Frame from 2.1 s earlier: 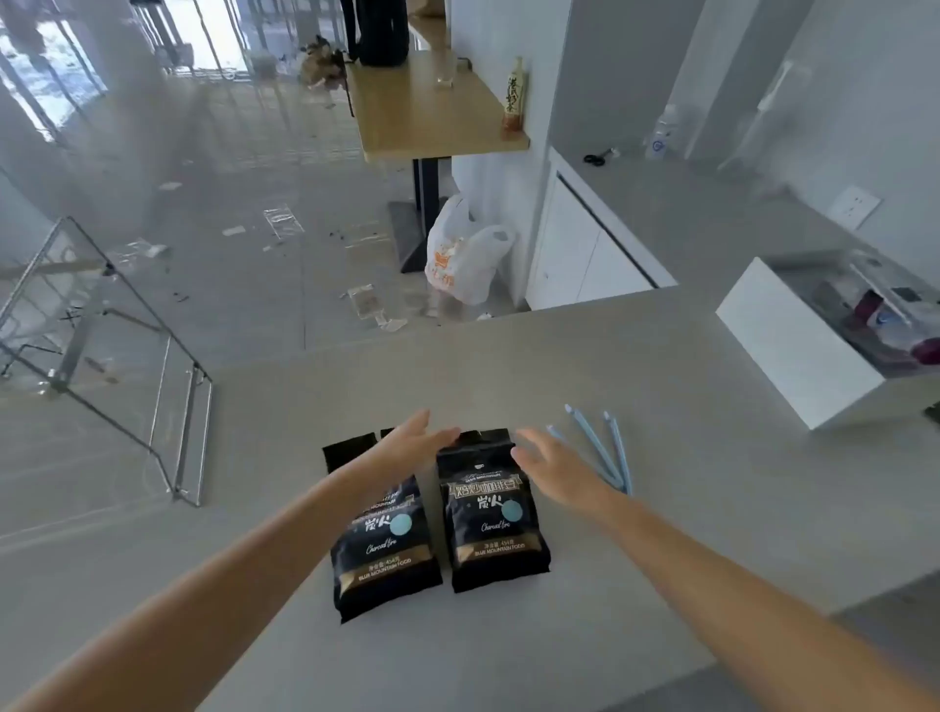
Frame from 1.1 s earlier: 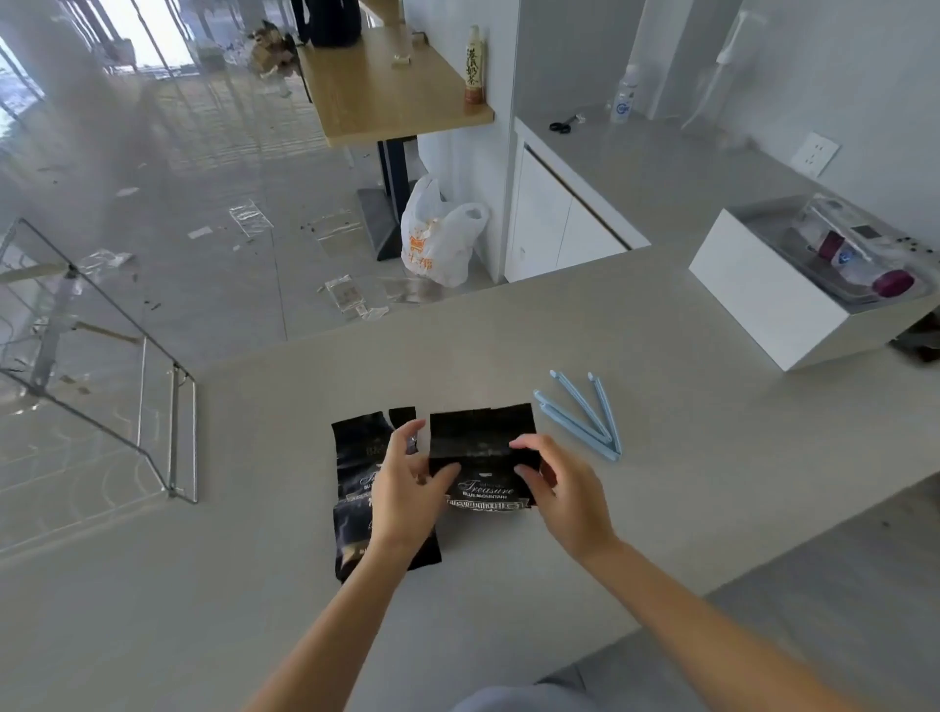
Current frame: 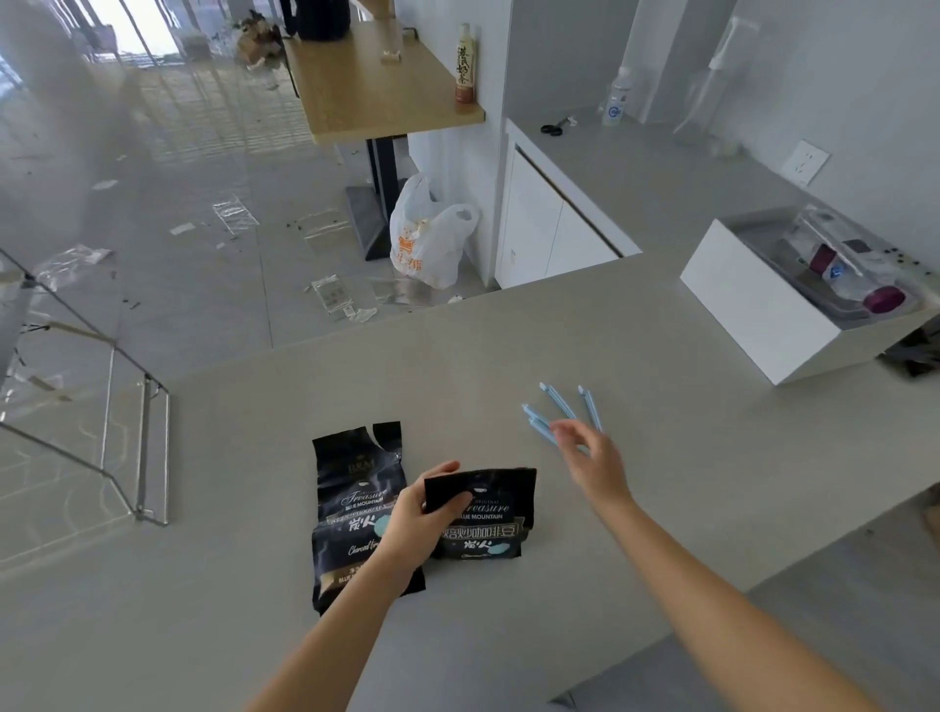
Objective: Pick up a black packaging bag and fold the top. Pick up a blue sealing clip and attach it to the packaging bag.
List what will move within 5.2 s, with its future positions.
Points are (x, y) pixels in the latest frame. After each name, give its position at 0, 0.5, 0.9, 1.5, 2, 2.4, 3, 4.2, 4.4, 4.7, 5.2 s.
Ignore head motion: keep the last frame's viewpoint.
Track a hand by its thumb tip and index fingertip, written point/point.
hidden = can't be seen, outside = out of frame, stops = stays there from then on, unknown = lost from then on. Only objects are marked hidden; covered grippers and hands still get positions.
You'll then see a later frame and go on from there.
black coffee bag: (482, 514) (481, 521) (479, 510) (479, 511) (479, 509) (480, 511) (478, 514) (464, 528) stops
light blue sealing clip: (549, 430) (559, 432) (559, 430) (551, 432) (540, 445) (523, 452) (478, 463) (458, 473) stops
left hand: (467, 495)/(464, 464) (473, 510)/(471, 504) (472, 484)/(461, 466) (471, 484)/(462, 477) (471, 486)/(459, 478) (471, 491)/(460, 482) (474, 495)/(466, 481) (447, 516)/(457, 504) (449, 517)/(458, 499) (410, 500)/(403, 503) (408, 506)/(403, 511)
right hand: (558, 430)/(549, 432) (583, 452)/(592, 449) (585, 453)/(589, 435) (575, 445)/(567, 446) (567, 472)/(548, 447) (547, 480)/(530, 448) (514, 486)/(487, 456) (410, 491)/(420, 481) (409, 492)/(421, 483) (406, 498)/(423, 484) (406, 502)/(419, 487)

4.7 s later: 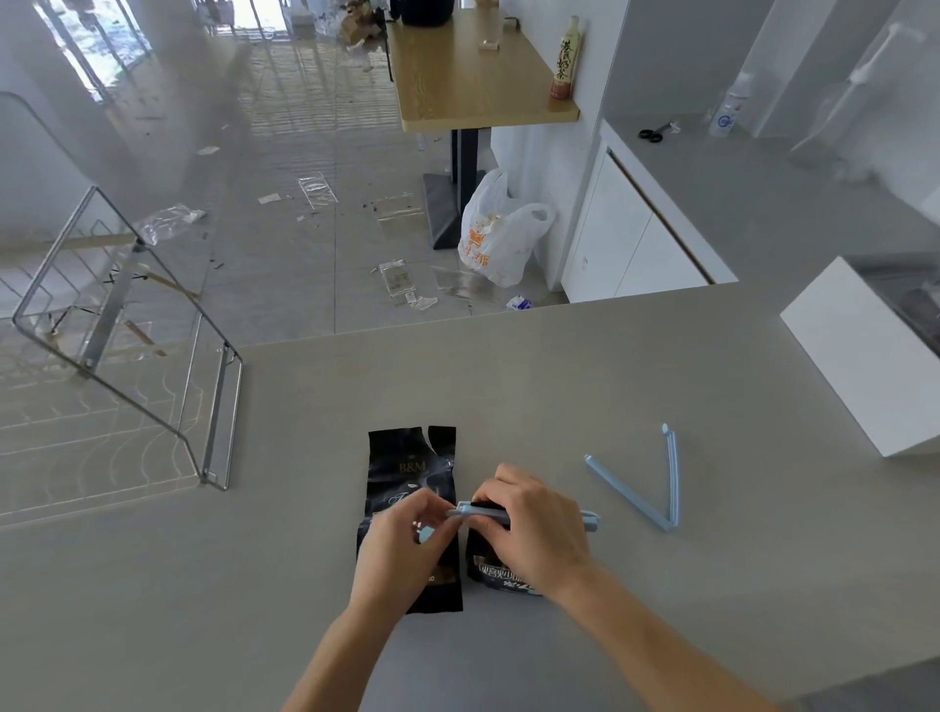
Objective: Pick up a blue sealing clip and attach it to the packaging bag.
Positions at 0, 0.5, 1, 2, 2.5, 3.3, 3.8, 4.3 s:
black coffee bag: (510, 555) (509, 559) (511, 561) (513, 561) (513, 560) (526, 557) (540, 556) (545, 564)
light blue sealing clip: (524, 515) (525, 521) (527, 523) (528, 524) (532, 538) (538, 552) (544, 545) (553, 555)
left hand: (462, 520)/(456, 523) (459, 525)/(455, 532) (462, 526)/(456, 537) (459, 514)/(454, 535) (465, 531)/(465, 532) (473, 554)/(477, 555) (526, 553)/(538, 541) (551, 555)/(545, 553)
right hand: (459, 518)/(477, 506) (459, 524)/(473, 509) (455, 524)/(466, 510) (453, 524)/(468, 515) (467, 526)/(474, 527) (480, 564)/(488, 560) (584, 564)/(581, 541) (569, 556)/(563, 539)

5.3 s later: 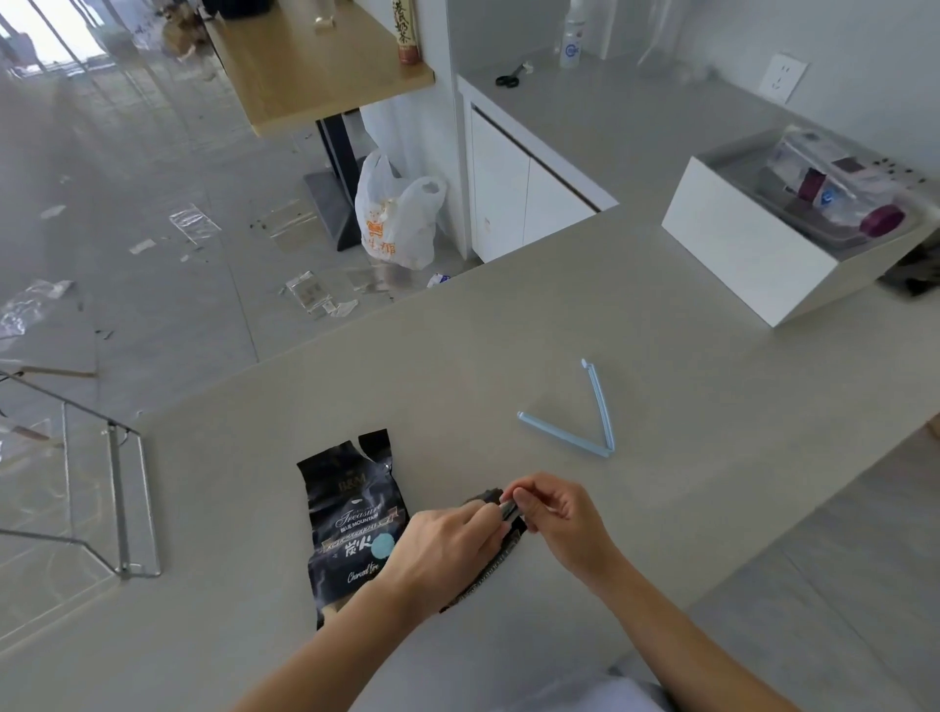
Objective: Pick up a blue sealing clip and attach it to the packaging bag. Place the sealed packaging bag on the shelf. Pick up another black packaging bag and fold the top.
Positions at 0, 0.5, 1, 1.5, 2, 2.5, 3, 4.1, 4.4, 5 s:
black coffee bag: (485, 549) (482, 551) (495, 549) (452, 577) (468, 557) (476, 553) (412, 632) (123, 599) stops
black coffee bag with torn top: (357, 526) (357, 526) (357, 526) (357, 526) (357, 526) (357, 526) (357, 526) (329, 571) (319, 595) (399, 566)
light blue sealing clip: (495, 520) (486, 525) (498, 518) (489, 532) (480, 546) (471, 558) (387, 615) (77, 592) stops
left hand: (499, 522)/(475, 536) (508, 511)/(493, 511) (501, 528)/(492, 523) (463, 572)/(475, 554) (481, 551)/(486, 511) (477, 591)/(453, 521) (362, 691)/(360, 609) (59, 669)/(44, 681) outside/(160, 701) (379, 548)/(376, 543)
right hand: (512, 492)/(502, 499) (499, 505)/(487, 498) (525, 499)/(513, 490) (424, 577)/(434, 557) (448, 547)/(459, 550) (483, 472)/(477, 480) (510, 529)/(494, 546) (334, 519)/(314, 508) (332, 538)/(305, 522) (428, 532)/(418, 530)

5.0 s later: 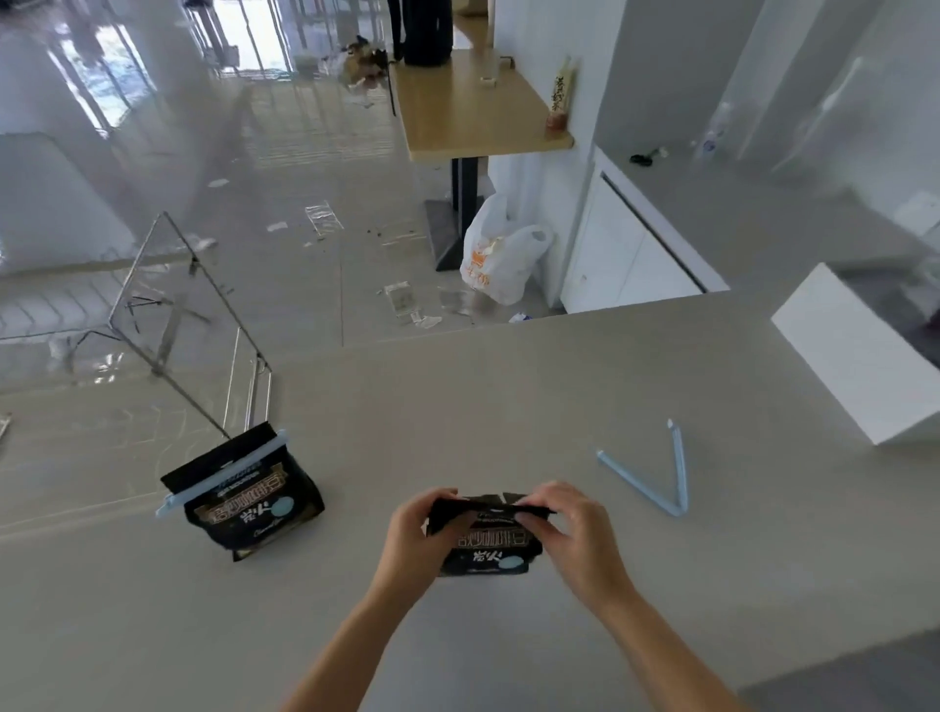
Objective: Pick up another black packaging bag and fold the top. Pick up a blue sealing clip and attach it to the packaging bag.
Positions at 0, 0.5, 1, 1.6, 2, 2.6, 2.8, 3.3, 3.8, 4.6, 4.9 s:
black coffee bag with torn top: (489, 536) (570, 536) (564, 519) (565, 526) (565, 533) (558, 535) (558, 534) (558, 532) (558, 535) (565, 536) (567, 537)
light blue sealing clip: (660, 476) (660, 476) (646, 446) (569, 496) (554, 494) (553, 506) (553, 506) (556, 507) (556, 511) (569, 515) (571, 523)
left hand: (468, 518)/(473, 510) (553, 525)/(551, 507) (542, 501)/(547, 499) (545, 512)/(547, 508) (546, 516)/(542, 504) (537, 530)/(547, 518) (530, 522)/(533, 518) (500, 508)/(488, 526) (496, 512)/(490, 538) (510, 498)/(517, 532) (521, 512)/(517, 533)
right hand: (517, 517)/(512, 510) (602, 500)/(594, 503) (659, 488)/(663, 491) (617, 493)/(615, 459) (573, 502)/(559, 474) (505, 505)/(511, 500) (504, 500)/(510, 500) (502, 510)/(511, 500) (497, 509)/(507, 508) (514, 501)/(519, 503) (517, 507)/(533, 513)

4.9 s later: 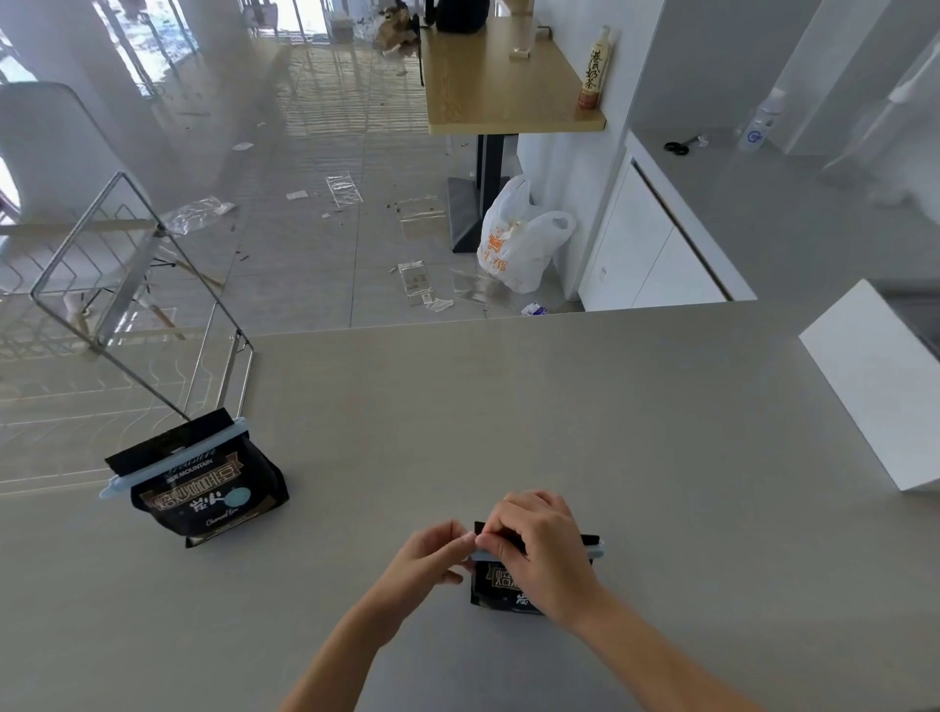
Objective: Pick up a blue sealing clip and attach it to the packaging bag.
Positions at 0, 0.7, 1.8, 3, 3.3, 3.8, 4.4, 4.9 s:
black coffee bag with torn top: (526, 571) (525, 587) (565, 575) (529, 586) (516, 591) (530, 595) (526, 559) (441, 555)
light blue sealing clip: (536, 552) hidden hidden (526, 563) (533, 575) (543, 594) (522, 541) (435, 535)
left hand: (480, 536)/(475, 557) (482, 557)/(473, 578) (584, 586)/(568, 574) (511, 575)/(512, 559) (499, 592)/(508, 561) (508, 598)/(526, 566) (507, 574)/(497, 532) (434, 581)/(416, 545)
right hand: (476, 529)/(493, 539) (489, 578)/(506, 571) (586, 580)/(580, 571) (538, 574)/(531, 545) (480, 595)/(485, 568) (491, 590)/(482, 586) (555, 571)/(562, 530) (472, 552)/(473, 541)

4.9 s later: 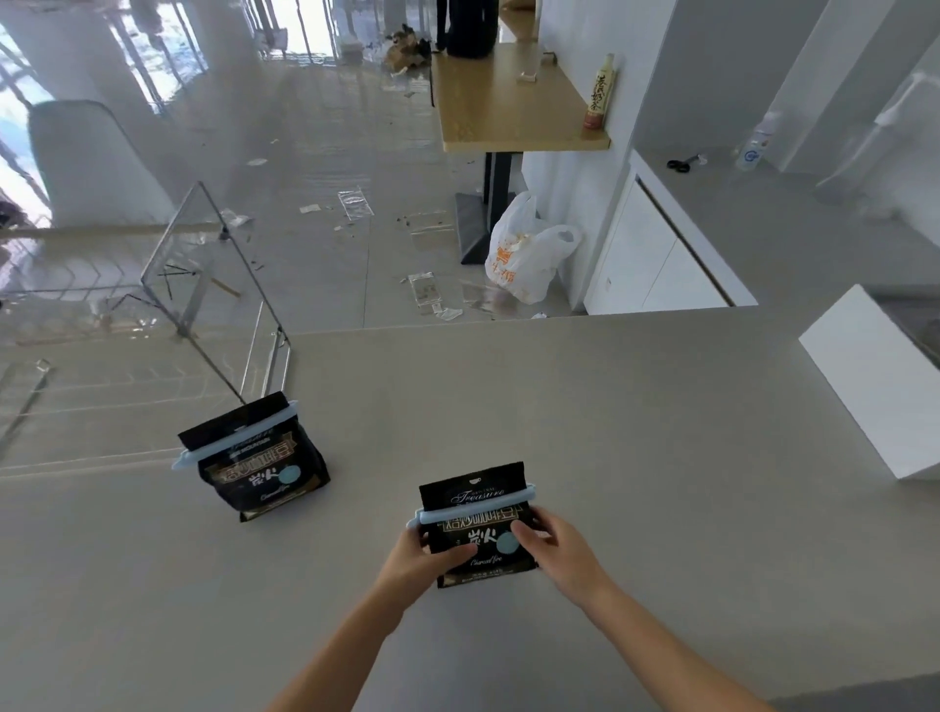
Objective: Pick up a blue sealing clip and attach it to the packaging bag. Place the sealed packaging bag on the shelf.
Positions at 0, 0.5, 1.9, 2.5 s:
black coffee bag: (257, 458) (257, 458) outside (133, 233)
black coffee bag with torn top: (479, 526) (235, 562) outside (20, 254)
light blue sealing clip: (237, 436) (237, 436) outside (106, 195)
light blue sealing clip: (473, 508) (225, 553) outside (2, 232)
left hand: (474, 547)/(454, 517) (222, 603)/(206, 562) outside outside
right hand: (508, 522)/(506, 514) (319, 495)/(325, 493) outside/(75, 115) (130, 220)/(198, 174)

